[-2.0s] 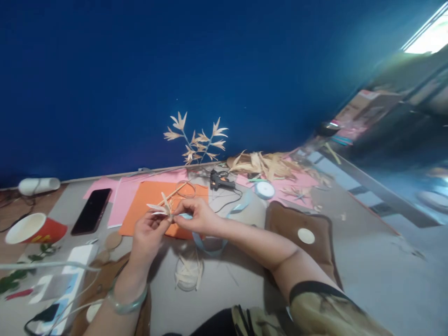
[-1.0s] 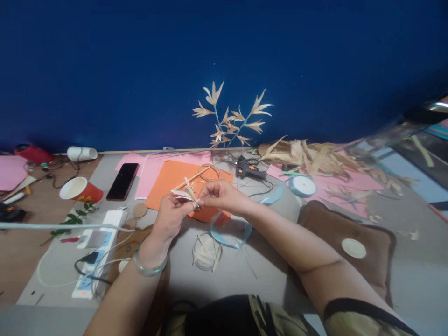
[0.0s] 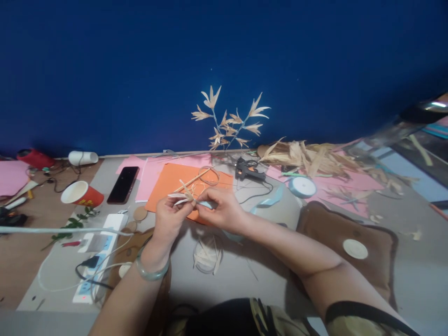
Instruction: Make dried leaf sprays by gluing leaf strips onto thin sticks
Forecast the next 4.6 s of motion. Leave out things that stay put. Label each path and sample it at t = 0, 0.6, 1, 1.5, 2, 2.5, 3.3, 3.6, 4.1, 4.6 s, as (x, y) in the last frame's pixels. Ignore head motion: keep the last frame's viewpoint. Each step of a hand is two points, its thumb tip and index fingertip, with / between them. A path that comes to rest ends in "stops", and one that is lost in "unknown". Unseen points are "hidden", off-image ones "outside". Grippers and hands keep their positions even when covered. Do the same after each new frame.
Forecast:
small dried leaf spray on a thin stick: (186, 195) (188, 197) (192, 198) (190, 195) (188, 195) (188, 195) (188, 196) (191, 196) (191, 205) (191, 194)
light blue ribbon: (234, 236) (230, 234) (236, 248) (235, 240) (233, 242) (235, 244) (233, 244) (238, 255) (238, 259) (237, 238)
left hand: (197, 201)/(193, 202) (199, 200)/(193, 202) (201, 205)/(195, 203) (199, 201)/(194, 202) (197, 201)/(193, 202) (197, 202)/(193, 202) (197, 202)/(192, 202) (197, 205)/(197, 203) (200, 216)/(195, 217) (197, 203)/(195, 200)
right hand: (199, 204)/(196, 205) (201, 200)/(198, 202) (201, 205)/(203, 205) (199, 203)/(201, 204) (197, 202)/(200, 204) (197, 204)/(199, 205) (196, 203)/(199, 204) (199, 207)/(200, 209) (199, 218)/(200, 218) (198, 205)/(200, 208)

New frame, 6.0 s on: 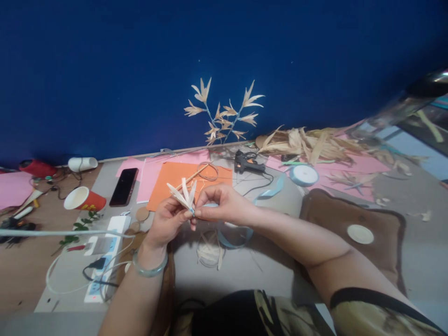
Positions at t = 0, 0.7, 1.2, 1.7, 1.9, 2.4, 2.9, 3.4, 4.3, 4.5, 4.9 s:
small dried leaf spray on a thin stick: (187, 199) (184, 200) (186, 201) (188, 193) (187, 196) (189, 192) (191, 189) (188, 187) (188, 186) (188, 188) (186, 194)
light blue ribbon: (235, 243) (234, 235) (235, 249) (234, 250) (233, 252) (235, 245) (238, 244) (235, 229) (233, 240) (234, 247) (233, 250)
left hand: (193, 213)/(193, 210) (194, 208)/(190, 212) (197, 208)/(193, 210) (195, 204)/(195, 201) (192, 204)/(193, 206) (193, 199)/(192, 201) (194, 196)/(191, 199) (195, 194)/(191, 197) (193, 196)/(191, 195) (192, 200)/(194, 203) (193, 204)/(191, 208)
right hand: (195, 217)/(198, 214) (194, 215)/(198, 214) (194, 212)/(198, 212) (195, 205)/(197, 206) (193, 211)/(197, 209) (195, 203)/(196, 202) (193, 200)/(198, 201) (196, 200)/(196, 201) (193, 199)/(198, 199) (193, 204)/(198, 203) (192, 209)/(196, 208)

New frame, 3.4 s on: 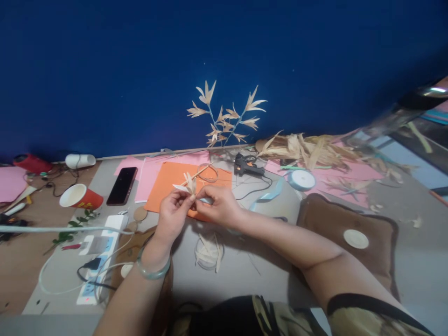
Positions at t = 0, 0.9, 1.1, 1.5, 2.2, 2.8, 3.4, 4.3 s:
light blue ribbon: (234, 231) (233, 241) (234, 248) (234, 251) (234, 247) (233, 239) (235, 237) (231, 240)
left hand: (196, 194)/(191, 198) (194, 196)/(192, 195) (194, 200)/(195, 203) (194, 204)/(192, 209) (196, 203)/(193, 202) (192, 198)/(192, 203) (194, 196)/(196, 197) (195, 194)/(189, 197)

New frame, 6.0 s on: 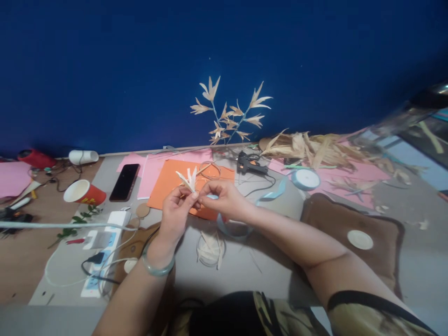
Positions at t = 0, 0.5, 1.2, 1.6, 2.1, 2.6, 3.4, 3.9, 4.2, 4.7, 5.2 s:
light blue ribbon: (235, 234) (237, 248) (237, 234) (237, 240) (238, 246) (238, 231) (239, 244) (241, 235) (242, 235) (240, 236) (243, 225)
right hand: (198, 199)/(200, 203) (198, 205)/(199, 208) (200, 202)/(201, 202) (199, 202)/(201, 203) (198, 203)/(201, 205) (199, 199)/(201, 202) (198, 197)/(203, 198) (199, 195)/(202, 198) (205, 194)/(203, 195) (206, 194)/(205, 196) (214, 198)/(217, 193)

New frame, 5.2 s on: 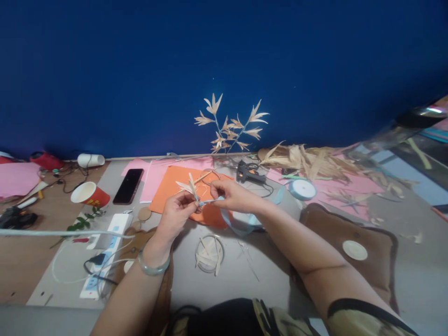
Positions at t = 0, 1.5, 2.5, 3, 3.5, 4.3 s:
light blue ribbon: (240, 230) (240, 231) (238, 237) (238, 239) (237, 243) (236, 231)
left hand: (200, 201)/(195, 202) (203, 205)/(201, 203) (205, 203)/(200, 205) (205, 204)/(203, 209) (203, 205)/(204, 202) (200, 199)/(194, 205)
right hand: (213, 203)/(217, 198) (204, 201)/(206, 206) (202, 205)/(204, 206) stops

